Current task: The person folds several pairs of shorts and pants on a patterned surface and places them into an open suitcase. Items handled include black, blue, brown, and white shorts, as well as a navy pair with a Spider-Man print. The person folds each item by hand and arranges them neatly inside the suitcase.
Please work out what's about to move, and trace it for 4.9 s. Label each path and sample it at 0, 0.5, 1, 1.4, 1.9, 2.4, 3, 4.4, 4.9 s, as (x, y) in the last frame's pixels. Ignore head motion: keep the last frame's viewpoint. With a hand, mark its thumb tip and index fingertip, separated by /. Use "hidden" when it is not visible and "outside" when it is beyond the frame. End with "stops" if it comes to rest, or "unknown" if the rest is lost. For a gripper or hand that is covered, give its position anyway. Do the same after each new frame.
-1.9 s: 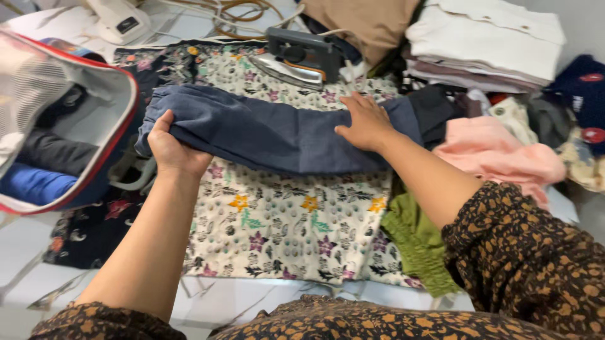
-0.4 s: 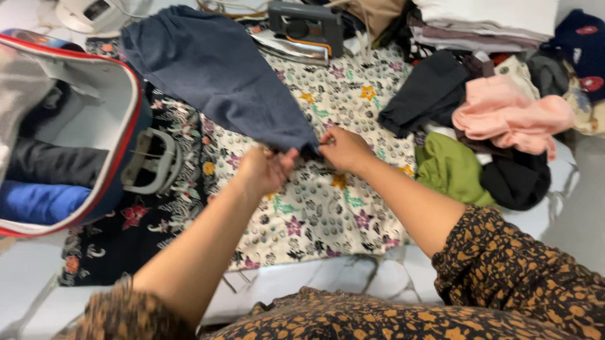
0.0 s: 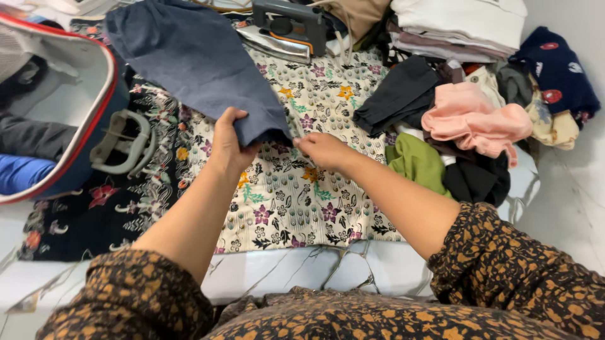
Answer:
slate blue pants: (203, 68) (224, 98) (226, 126) (228, 129) (222, 113) (226, 113) (222, 119) (236, 124) (237, 127)
left hand: (242, 112)/(247, 112) (250, 150)/(258, 155) (245, 217)/(224, 200) (251, 220)/(254, 205) (226, 176)/(223, 188) (254, 198)/(247, 180) (239, 199)/(237, 193) (241, 193)/(227, 191) (243, 214)/(238, 193)
right hand: (296, 142)/(300, 149) (284, 137)/(286, 116) (301, 183)/(299, 173) (314, 183)/(296, 178) (291, 159)/(299, 158) (294, 165)/(293, 150) (300, 175)/(299, 176) (287, 166)/(295, 156) (292, 189)/(290, 169)

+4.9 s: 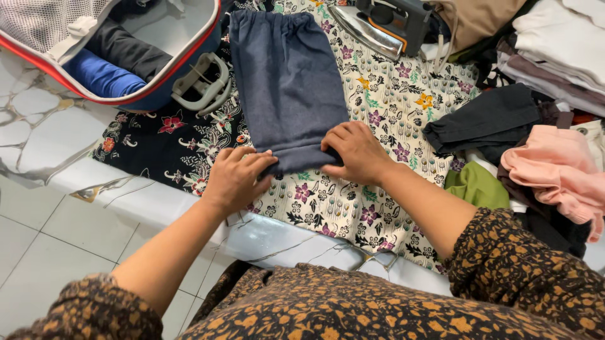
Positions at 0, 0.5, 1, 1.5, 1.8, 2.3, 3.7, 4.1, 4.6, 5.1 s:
slate blue pants: (289, 93) (290, 98) (291, 95) (291, 102) (293, 102) (297, 101) (298, 125) (299, 122) (295, 135) (290, 143)
left hand: (271, 178)/(273, 157) (264, 160)/(256, 163) (288, 166)/(288, 148) (277, 150)/(272, 146) (276, 143)/(260, 127) (269, 164)/(270, 144) (273, 144)/(261, 131) (283, 163)/(279, 134) (262, 126)/(252, 122) (257, 132)/(243, 130)
right hand: (324, 169)/(327, 149) (329, 142)/(331, 140) (324, 148)/(326, 140) (325, 151)/(330, 138) (326, 142)/(330, 128) (331, 152)/(324, 140) (331, 136)/(340, 122) (323, 160)/(328, 132) (334, 134)/(337, 118) (318, 149)/(312, 129)

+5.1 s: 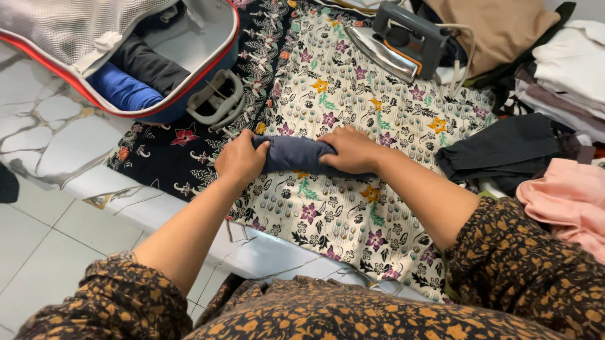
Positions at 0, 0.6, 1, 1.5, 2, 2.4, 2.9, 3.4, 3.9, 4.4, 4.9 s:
slate blue pants: (299, 155) (260, 75) (173, 27) (166, 40) (175, 59) (178, 60) (157, 38) stops
mauve brown pants: (575, 146) (575, 146) (575, 146) (575, 146) (575, 146) (575, 146) (575, 146) (575, 146) (575, 146) (551, 106) (346, 134)
pink garment: (569, 201) (569, 201) (569, 201) (569, 201) (569, 201) (569, 201) (569, 201) (601, 205) outside outside outside
white mesh suitcase flap: (71, 26) (71, 26) outside outside (100, 7) stops
left hand: (268, 143)/(254, 141) (170, 74)/(160, 61) (124, 37)/(106, 22) (123, 6)/(123, 11) (178, 54)/(177, 50) (177, 54)/(168, 31) (304, 72)/(313, 57) (447, 162)/(463, 132) (467, 166)/(484, 130) (552, 81)/(554, 107) (313, 106)/(321, 110)
right hand: (325, 162)/(321, 142) (287, 88)/(287, 86) (198, 36)/(221, 38) (191, 64)/(206, 62) (196, 73)/(206, 70) (193, 52)/(194, 37) (356, 119)/(362, 102) (527, 212)/(566, 186) (559, 198)/outside (565, 129)/(595, 92) (415, 105)/(414, 101)

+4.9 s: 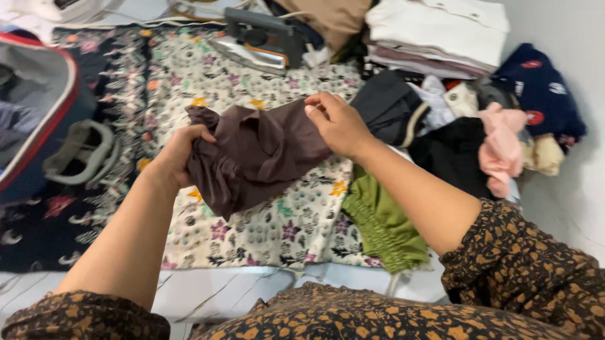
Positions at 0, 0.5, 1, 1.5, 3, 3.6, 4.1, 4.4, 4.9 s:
mauve brown pants: (257, 151) (237, 170) (220, 150) (197, 120) (197, 111) (195, 114) (206, 124) (207, 127) (214, 136)
left hand: (214, 134)/(225, 135) (176, 154)/(182, 156) (162, 142)/(125, 141) (117, 57)/(112, 58) (229, 192)/(224, 178) (227, 191)/(215, 173) (221, 204)/(215, 191) (213, 202)/(208, 196) (203, 198)/(197, 205)
right hand: (307, 106)/(307, 101) (241, 142)/(231, 140) (264, 104)/(272, 104) (258, 133)/(253, 127) (270, 162)/(267, 138) (266, 144)/(252, 133) (283, 166)/(290, 170) (273, 194)/(265, 181) (264, 170)/(275, 166)

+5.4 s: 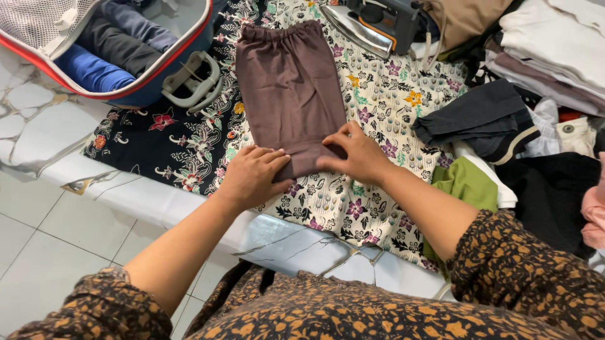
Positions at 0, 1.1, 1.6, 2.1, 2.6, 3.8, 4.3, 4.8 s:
mauve brown pants: (291, 99) (300, 110) (298, 107) (303, 116) (301, 112) (305, 114) (309, 122) (309, 122)
left hand: (288, 182)/(286, 156) (285, 166)/(278, 164) (274, 159)/(268, 158) (279, 162)/(270, 154) (273, 164)/(267, 158) (274, 165)/(276, 149) (277, 148)/(268, 136) (277, 158)/(278, 146)
right hand: (324, 166)/(329, 145) (329, 175)/(333, 158) (340, 154)/(338, 153) (332, 162)/(334, 152) (338, 158)/(339, 153) (339, 154)/(338, 145) (342, 147)/(348, 138) (337, 157)/(335, 142)

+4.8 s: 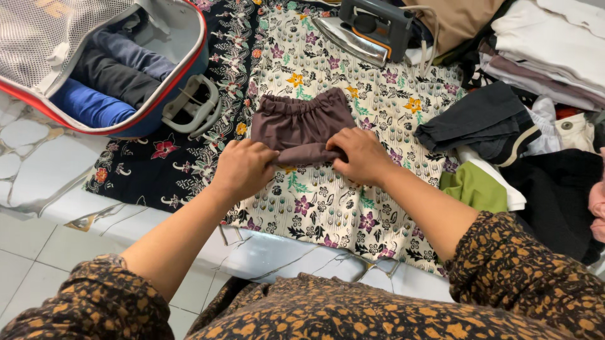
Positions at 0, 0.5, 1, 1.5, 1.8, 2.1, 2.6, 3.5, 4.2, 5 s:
mauve brown pants: (302, 129) (302, 141) (299, 136) (295, 137) (294, 118) (225, 24) (141, 22) (160, 43) (156, 28) hidden
pink garment: (598, 200) (598, 200) hidden hidden hidden hidden hidden hidden hidden outside
white mesh suitcase flap: (45, 33) (45, 33) (45, 33) (45, 33) (45, 33) (45, 33) (13, 18) (37, 27) (37, 27) hidden
left hand: (273, 168)/(273, 155) (271, 160)/(268, 154) (261, 132)/(256, 128) (260, 125)/(251, 121) (233, 97)/(231, 82) (140, 55)/(136, 30) (105, 12)/outside (168, 50)/(167, 49) (290, 97)/(296, 62) (485, 169)/(489, 147)
right hand: (333, 162)/(330, 148) (336, 147)/(330, 144) (330, 136)/(334, 129) (308, 144)/(310, 129) (302, 120)/(310, 124) (257, 31)/(266, 48) (176, 30)/(183, 30) (191, 40)/(199, 38) (334, 105)/(328, 103) (595, 200)/outside

